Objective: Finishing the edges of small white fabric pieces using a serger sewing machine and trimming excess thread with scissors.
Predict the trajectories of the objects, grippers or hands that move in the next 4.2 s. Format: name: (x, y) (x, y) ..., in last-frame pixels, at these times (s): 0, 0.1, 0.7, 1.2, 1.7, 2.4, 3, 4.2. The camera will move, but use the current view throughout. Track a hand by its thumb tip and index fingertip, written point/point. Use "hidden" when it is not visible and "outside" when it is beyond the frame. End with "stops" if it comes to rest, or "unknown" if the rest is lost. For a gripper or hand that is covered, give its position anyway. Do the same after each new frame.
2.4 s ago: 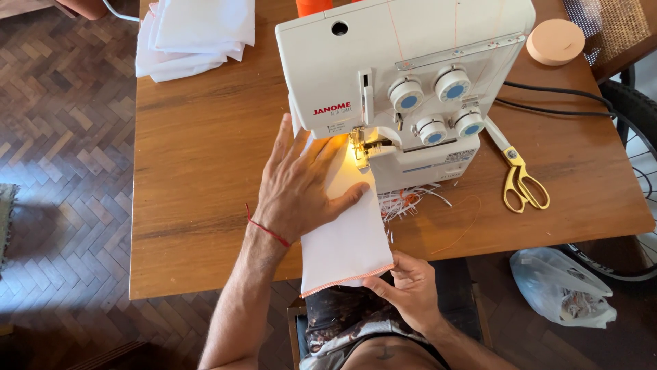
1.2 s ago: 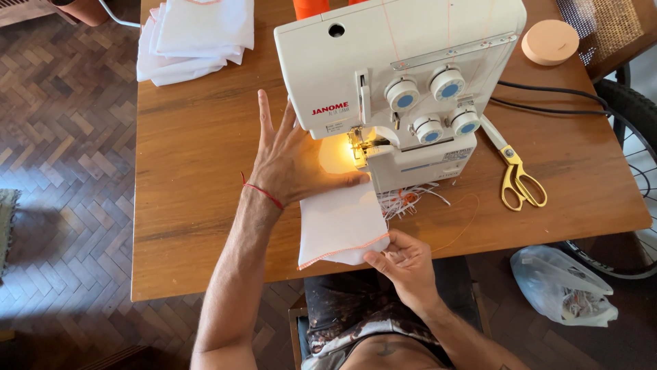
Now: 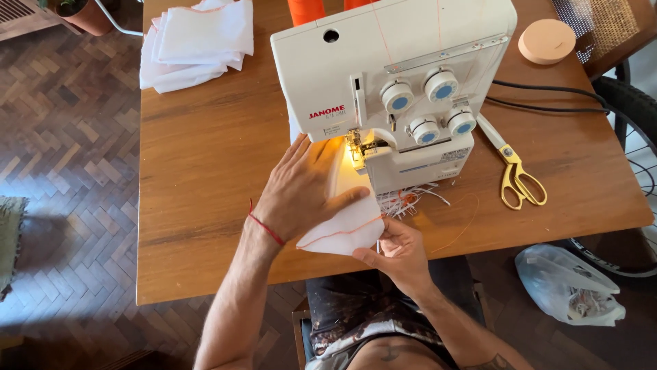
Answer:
white fabric piece with orange stitching: (344, 197) (343, 193) (342, 195) (339, 185) (336, 191) (333, 183) (343, 211) (342, 198)
left hand: (368, 191)/(344, 149) (367, 194)/(348, 144) (365, 207)/(349, 133) (363, 193)/(355, 139) (358, 183)/(349, 113) (354, 169)/(345, 108) (356, 177)/(339, 144) (358, 174)/(336, 141)
right hand: (356, 254)/(361, 233) (357, 258)/(362, 234) (366, 259)/(364, 249) (364, 250)/(362, 238) (358, 243)/(359, 229) (357, 234)/(358, 218) (359, 255)/(361, 249) (368, 251)/(373, 245)

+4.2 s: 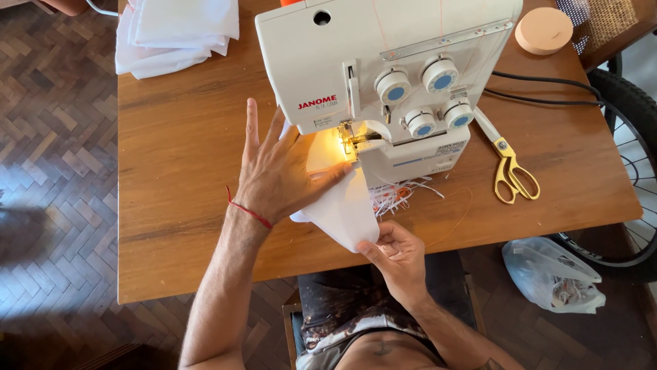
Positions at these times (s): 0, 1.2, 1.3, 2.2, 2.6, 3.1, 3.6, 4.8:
white fabric piece with orange stitching: (335, 191) (325, 176) (327, 179) (332, 191) (331, 194) (329, 185) (327, 175) (320, 161)
left hand: (351, 167)/(328, 132) (346, 161)/(331, 95) (343, 161)/(322, 99) (352, 189)/(347, 168) (348, 197)/(339, 158) (346, 189)/(335, 148) (342, 176)/(336, 134) (342, 174)/(334, 112)
right hand: (361, 246)/(365, 239) (358, 229)/(388, 224) (357, 232)/(387, 224) (352, 250)/(354, 245) (365, 262)/(362, 258) (368, 253)/(365, 250) (366, 242)/(363, 241) (358, 226)/(359, 215)

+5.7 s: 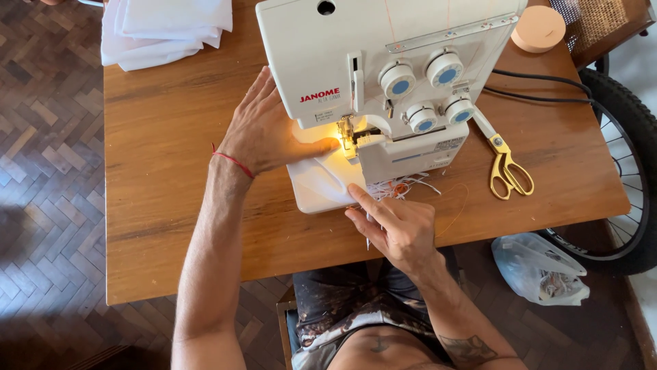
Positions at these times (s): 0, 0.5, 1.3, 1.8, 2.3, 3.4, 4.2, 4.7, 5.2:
white fabric piece with orange stitching: (320, 164) (321, 157) (312, 145) (307, 141) (297, 131) (272, 105) (270, 119) (272, 130) (267, 153)
gold-handled scissors: (502, 150) (502, 150) (502, 150) (502, 150) (502, 150) (526, 180) (374, 279) (326, 215) (305, 198)
left hand: (336, 145)/(327, 93) (331, 132)/(324, 87) (345, 169)/(334, 121) (343, 162)/(329, 109) (338, 154)/(326, 117) (321, 135)/(304, 96) (272, 96)/(276, 73) (258, 114)/(261, 114) (252, 132)/(253, 131)
right hand: (349, 208)/(355, 188) (350, 206)/(355, 184) (336, 214)/(353, 167) (340, 218)/(361, 167) (469, 186)/(481, 169) (528, 212)/(574, 191) (416, 312)/(368, 295) (359, 232)/(318, 237) (337, 210)/(307, 212)

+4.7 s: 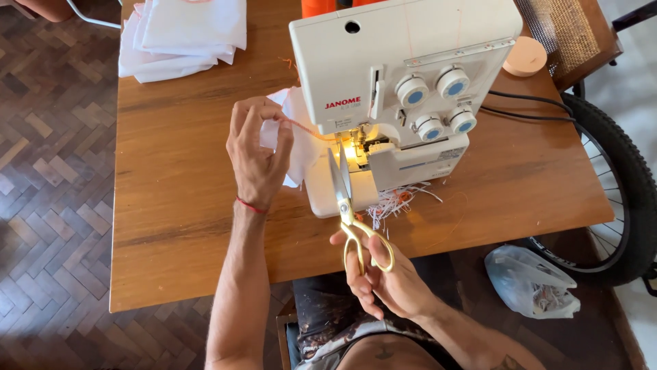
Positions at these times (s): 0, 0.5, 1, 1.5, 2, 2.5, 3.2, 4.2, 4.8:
white fabric piece with orange stitching: (293, 139) (288, 160) (262, 169) (258, 177) (257, 178) (255, 180) (258, 207) (224, 263) (203, 285)
gold-handled scissors: (348, 216) (329, 199) (360, 279) (517, 210) (502, 176) (495, 177) stops
left hand: (281, 123)/(283, 124) (275, 140)/(276, 139) (213, 134)/(225, 137) (214, 138)/(220, 139) (215, 139)/(220, 142) (212, 139)/(218, 142) (217, 170)/(219, 174) (128, 233)/(128, 228) (124, 225)/(140, 221)
right hand: (374, 235)/(331, 242) (353, 214)/(322, 218) (398, 306)/(372, 294) (526, 240)/(532, 216) (523, 191)/(521, 172) (518, 191)/(521, 164) (421, 257)/(418, 229) (301, 225)/(301, 227) (268, 273)/(265, 277)

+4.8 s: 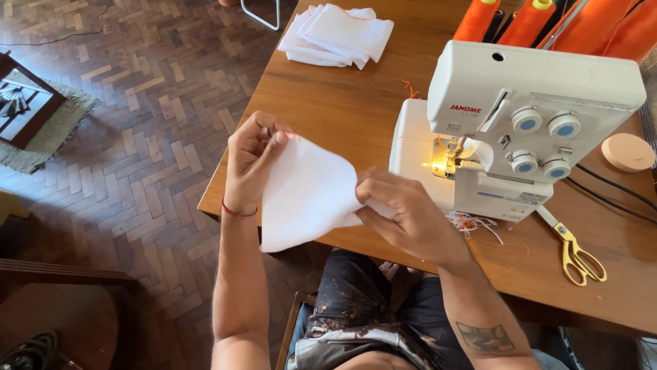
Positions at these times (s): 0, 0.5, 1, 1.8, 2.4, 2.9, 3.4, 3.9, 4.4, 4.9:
white fabric piece with orange stitching: (310, 193) (321, 183) (347, 205) (366, 221) (382, 218) (386, 226) (382, 229) (399, 212) (392, 191) (382, 187)
left hand: (284, 128)/(290, 131) (289, 140)/(297, 142) (347, 179)/(344, 175) (368, 190)/(366, 187) (382, 183)/(368, 189) (398, 196)/(398, 189) (394, 199)/(390, 193) (374, 216)/(358, 207) (316, 180)/(316, 187) (318, 150)/(322, 160)
right hand: (358, 207)/(357, 208) (351, 188)/(337, 198) (380, 188)/(362, 184) (383, 205)/(378, 188) (412, 193)/(424, 188) (402, 198)/(403, 186) (452, 189)/(443, 159) (412, 195)/(419, 190) (474, 162)/(479, 166) (447, 181)/(450, 183)

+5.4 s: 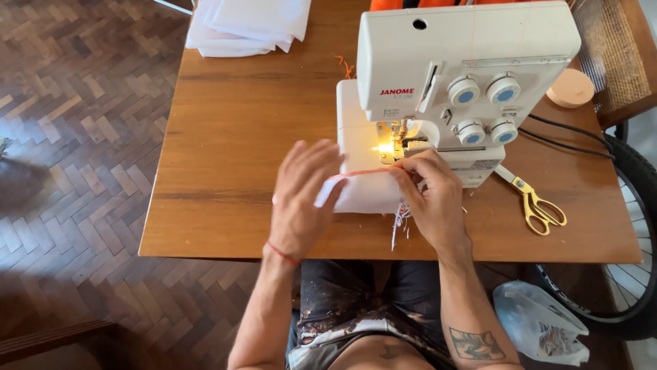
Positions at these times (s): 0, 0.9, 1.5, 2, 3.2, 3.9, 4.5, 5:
white fabric piece with orange stitching: (354, 191) (346, 186) (348, 182) (350, 180) (358, 173) (372, 169) (375, 162) (373, 158)
left hand: (346, 170)/(341, 161) (397, 190)/(401, 180) (394, 187)/(401, 175) (394, 183)/(401, 168) (395, 185)/(399, 165) (398, 180)/(393, 149) (396, 189)/(388, 133) (398, 183)/(384, 129)
right hand: (392, 166)/(394, 167) (413, 184)/(409, 169) (403, 181)/(403, 166) (405, 174)/(403, 158) (401, 196)/(416, 166) (407, 200)/(404, 193) (410, 190)/(404, 187) (402, 195)/(403, 182)

